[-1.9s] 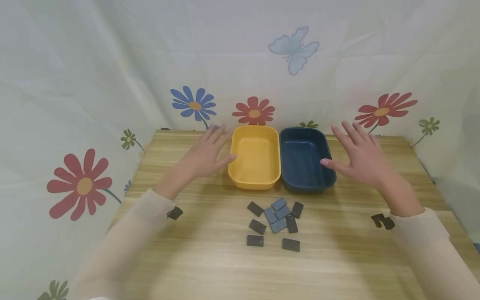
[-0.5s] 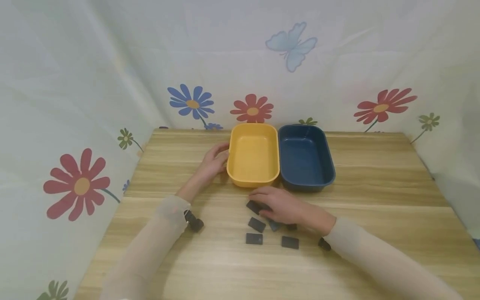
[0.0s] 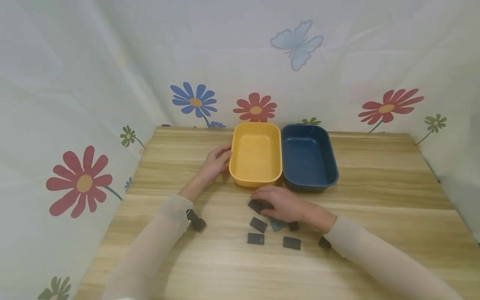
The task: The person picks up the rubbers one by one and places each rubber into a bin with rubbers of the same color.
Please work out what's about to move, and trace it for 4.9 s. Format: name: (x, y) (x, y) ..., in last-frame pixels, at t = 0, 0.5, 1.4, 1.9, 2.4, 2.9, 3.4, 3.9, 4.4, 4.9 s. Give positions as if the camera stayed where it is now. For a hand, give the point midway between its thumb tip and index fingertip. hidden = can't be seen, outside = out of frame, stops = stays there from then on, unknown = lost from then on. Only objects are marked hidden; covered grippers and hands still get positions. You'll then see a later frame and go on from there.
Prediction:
black rectangular rubber: (256, 206) (256, 206) (254, 206) (247, 203) (251, 141) (244, 131) (245, 140) (244, 143) stops
right hand: (251, 204) (252, 205) (250, 205) (245, 201) (248, 143) (242, 132) (242, 139) (241, 143) stops

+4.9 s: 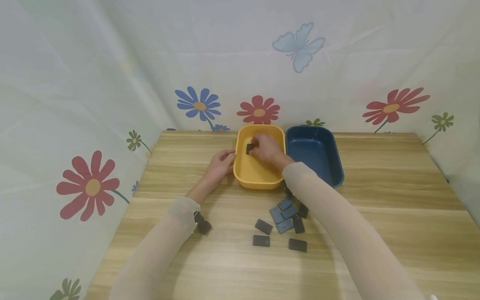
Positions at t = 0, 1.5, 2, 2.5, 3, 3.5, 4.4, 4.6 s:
black rectangular rubber: (264, 227) (264, 227) (264, 227) (264, 227) (263, 227) (263, 227) (261, 161) (262, 148)
right hand: (247, 147) (258, 208) (260, 221) (260, 223) (260, 224) (259, 224) (258, 164) (258, 151)

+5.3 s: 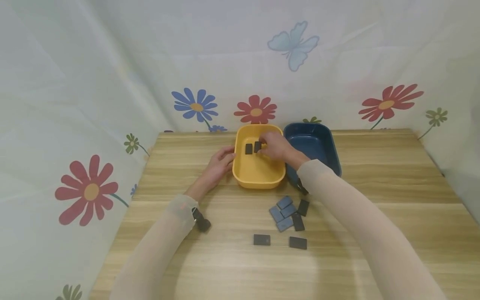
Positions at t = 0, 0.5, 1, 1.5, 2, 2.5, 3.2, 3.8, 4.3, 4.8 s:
right hand: (253, 148) (253, 147) (254, 149) (255, 149) (252, 140) (272, 158) (283, 204) (299, 203) (298, 206) (302, 205)

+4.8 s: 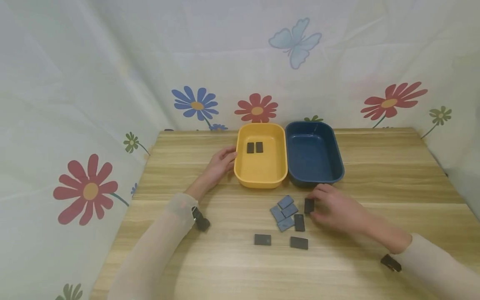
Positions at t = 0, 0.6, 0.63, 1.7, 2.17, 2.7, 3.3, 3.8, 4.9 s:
black rectangular rubber: (309, 206) (289, 158) (287, 156) (269, 144) stops
right hand: (303, 204) (284, 160) (283, 158) (264, 144) (264, 146) (264, 147) (262, 144) (272, 148) (296, 218)

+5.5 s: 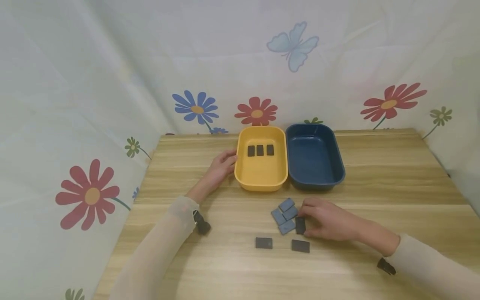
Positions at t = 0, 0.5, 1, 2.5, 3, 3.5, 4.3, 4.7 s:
black rectangular rubber: (301, 226) (300, 225) (301, 226) (269, 178) (256, 162) (251, 157) (250, 164) (250, 165)
right hand: (295, 224) (294, 225) (295, 224) (265, 179) (253, 163) (247, 158) (246, 163) (245, 164)

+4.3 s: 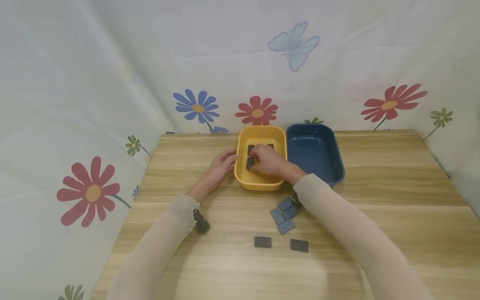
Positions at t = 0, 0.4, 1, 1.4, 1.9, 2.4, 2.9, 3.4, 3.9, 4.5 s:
right hand: (246, 163) (246, 164) (245, 165) (245, 164) (240, 160) (251, 180) (259, 223) (258, 237) stops

